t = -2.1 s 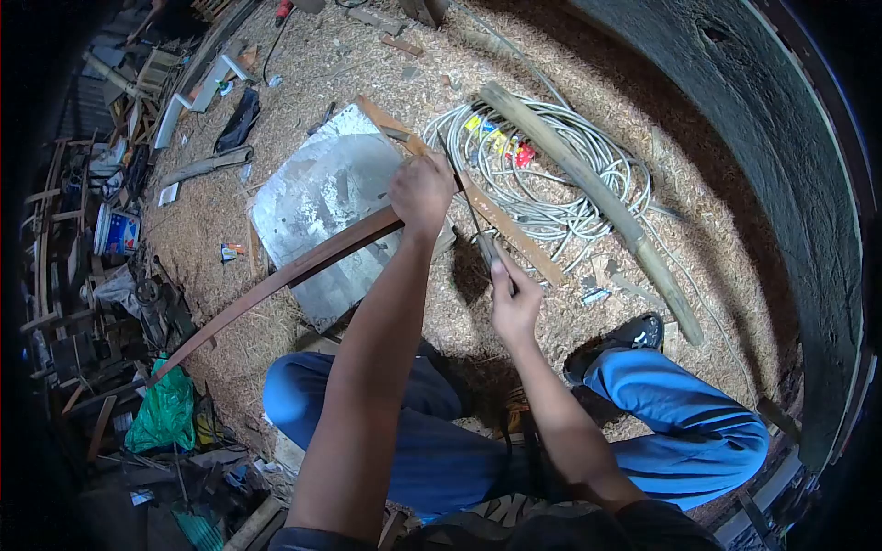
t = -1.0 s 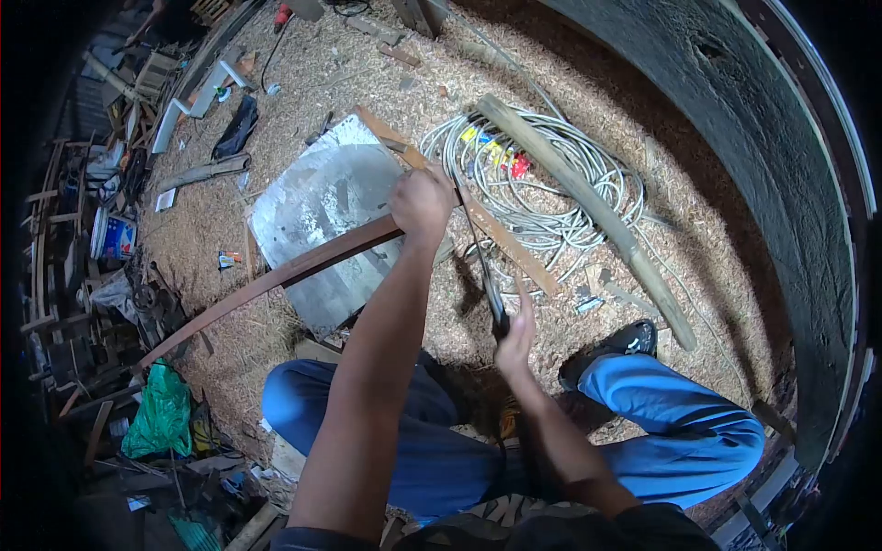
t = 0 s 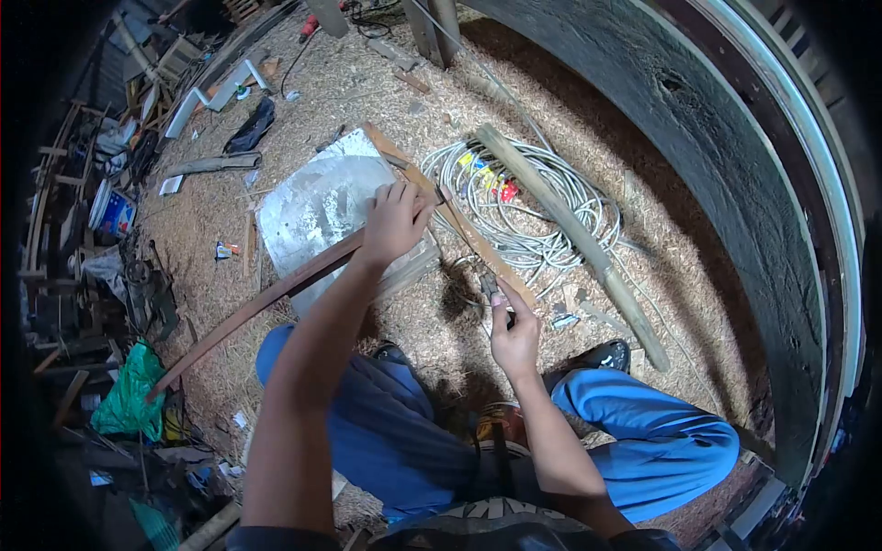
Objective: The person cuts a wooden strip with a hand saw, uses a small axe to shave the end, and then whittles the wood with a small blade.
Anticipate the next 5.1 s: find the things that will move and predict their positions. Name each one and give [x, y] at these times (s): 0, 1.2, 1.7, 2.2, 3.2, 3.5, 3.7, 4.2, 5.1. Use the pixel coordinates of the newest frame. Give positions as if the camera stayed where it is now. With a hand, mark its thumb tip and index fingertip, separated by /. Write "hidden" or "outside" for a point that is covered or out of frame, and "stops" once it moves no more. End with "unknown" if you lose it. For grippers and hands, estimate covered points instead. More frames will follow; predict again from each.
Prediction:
dark hand saw: [474, 252] [499, 262] [494, 246] [494, 241] [478, 297] [473, 292] [481, 290] [483, 289] [473, 255]
left hand: [426, 203]/[416, 190] [424, 240]/[429, 219] [425, 235]/[434, 215] [422, 233]/[434, 213] [435, 215]/[424, 214] [436, 202]/[423, 210] [441, 201]/[430, 211] [442, 189]/[431, 207] [440, 200]/[432, 210]
right hand: [499, 294]/[504, 276] [556, 291]/[557, 244] [550, 281]/[556, 212] [547, 276]/[551, 208] [486, 334]/[490, 306] [485, 332]/[487, 303] [493, 326]/[495, 300] [496, 322]/[495, 299] [489, 285]/[488, 269]

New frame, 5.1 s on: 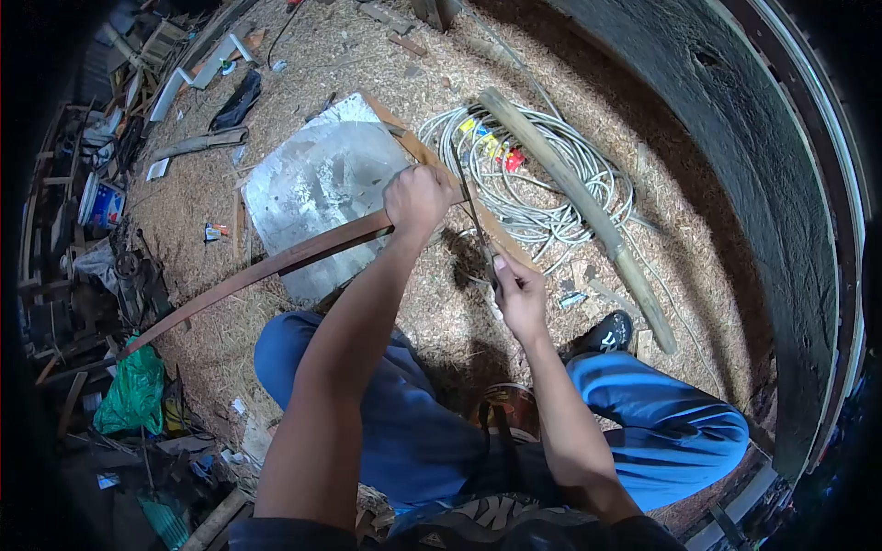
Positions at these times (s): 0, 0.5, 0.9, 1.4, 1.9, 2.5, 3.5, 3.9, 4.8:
dark hand saw: [480, 231] [492, 271] [497, 273] [479, 224] [494, 244] [482, 230] [477, 223] stops
right hand: [498, 265]/[496, 246] [506, 308]/[504, 290] [511, 331]/[525, 313] [509, 267]/[504, 295] [522, 290]/[517, 314] [507, 275]/[505, 297] [516, 269]/[501, 294] [503, 269]/[499, 292] [526, 266]/[502, 277]

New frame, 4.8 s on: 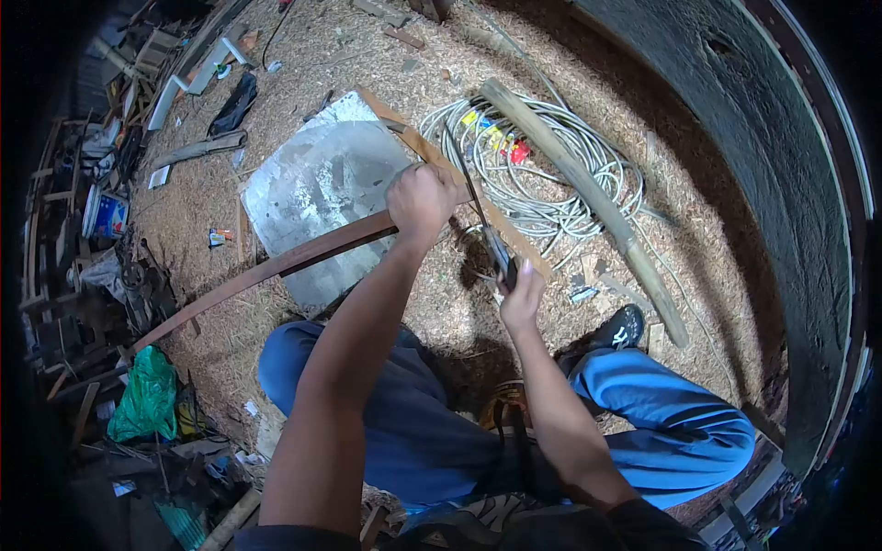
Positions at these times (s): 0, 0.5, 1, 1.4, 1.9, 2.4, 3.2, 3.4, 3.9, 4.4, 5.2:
dark hand saw: [482, 218] [482, 218] [482, 218] [483, 224] [484, 219] [484, 228] [493, 271] [483, 220] [484, 225] stops
right hand: [534, 266]/[509, 276] [521, 259]/[509, 280] [517, 264]/[503, 280] [515, 268]/[507, 272] [523, 265]/[506, 287] [513, 272]/[503, 294] [515, 312]/[512, 332] [500, 258]/[505, 282] [500, 261]/[499, 281] [507, 275]/[506, 296] [504, 274]/[503, 293]

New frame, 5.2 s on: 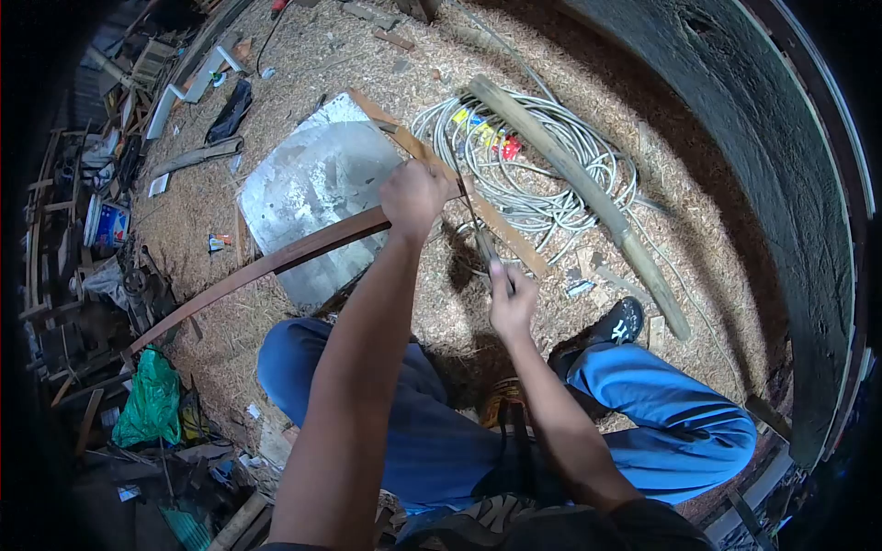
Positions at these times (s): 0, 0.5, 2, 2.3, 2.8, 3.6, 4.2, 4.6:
dark hand saw: [474, 223] [466, 203] [468, 203] [487, 274] [485, 265] [488, 268] [487, 269] [486, 277]
right hand: [495, 267]/[496, 287] [491, 247]/[494, 267] [510, 246]/[489, 258] [512, 314]/[504, 301] [510, 309]/[501, 318] [511, 312]/[503, 315] [515, 312]/[502, 322] [511, 323]/[502, 319]

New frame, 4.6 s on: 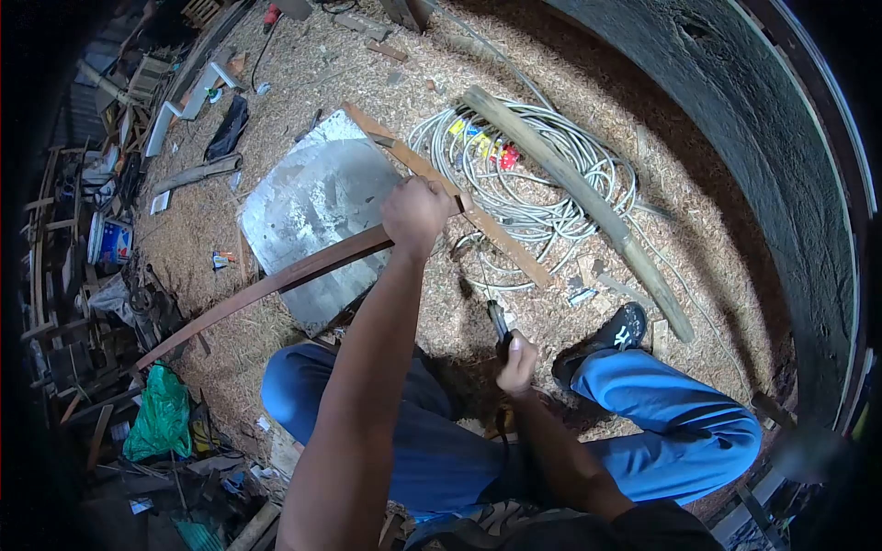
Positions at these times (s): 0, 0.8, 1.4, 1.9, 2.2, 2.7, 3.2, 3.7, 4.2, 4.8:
dark hand saw: [488, 291] [476, 240] [503, 284] [471, 223] [484, 263] [480, 250] [473, 228] stops
right hand: [513, 336]/[504, 332] [506, 286]/[497, 300] [542, 322]/[537, 342] [495, 258]/[493, 275] [516, 302]/[510, 320] [515, 292]/[502, 307] [510, 265]/[500, 291] stops

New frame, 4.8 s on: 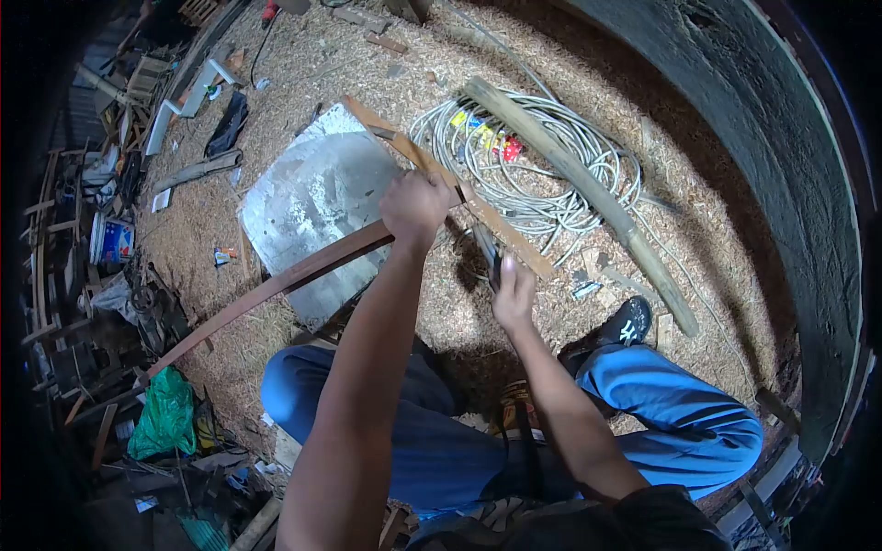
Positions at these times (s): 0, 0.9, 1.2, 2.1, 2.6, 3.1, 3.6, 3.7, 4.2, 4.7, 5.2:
dark hand saw: [473, 220] [469, 207] [491, 269] [495, 272] [491, 263] [495, 283] [494, 283] [485, 252] [481, 243] stops
right hand: [509, 260]/[501, 283] [509, 241]/[501, 267] [524, 310]/[513, 315] [523, 309]/[517, 326] [521, 299]/[513, 314] [517, 317]/[506, 320] [523, 321]/[514, 338] [517, 292]/[508, 309] [511, 278]/[508, 299] [513, 272]/[506, 292] [502, 272]/[504, 290]

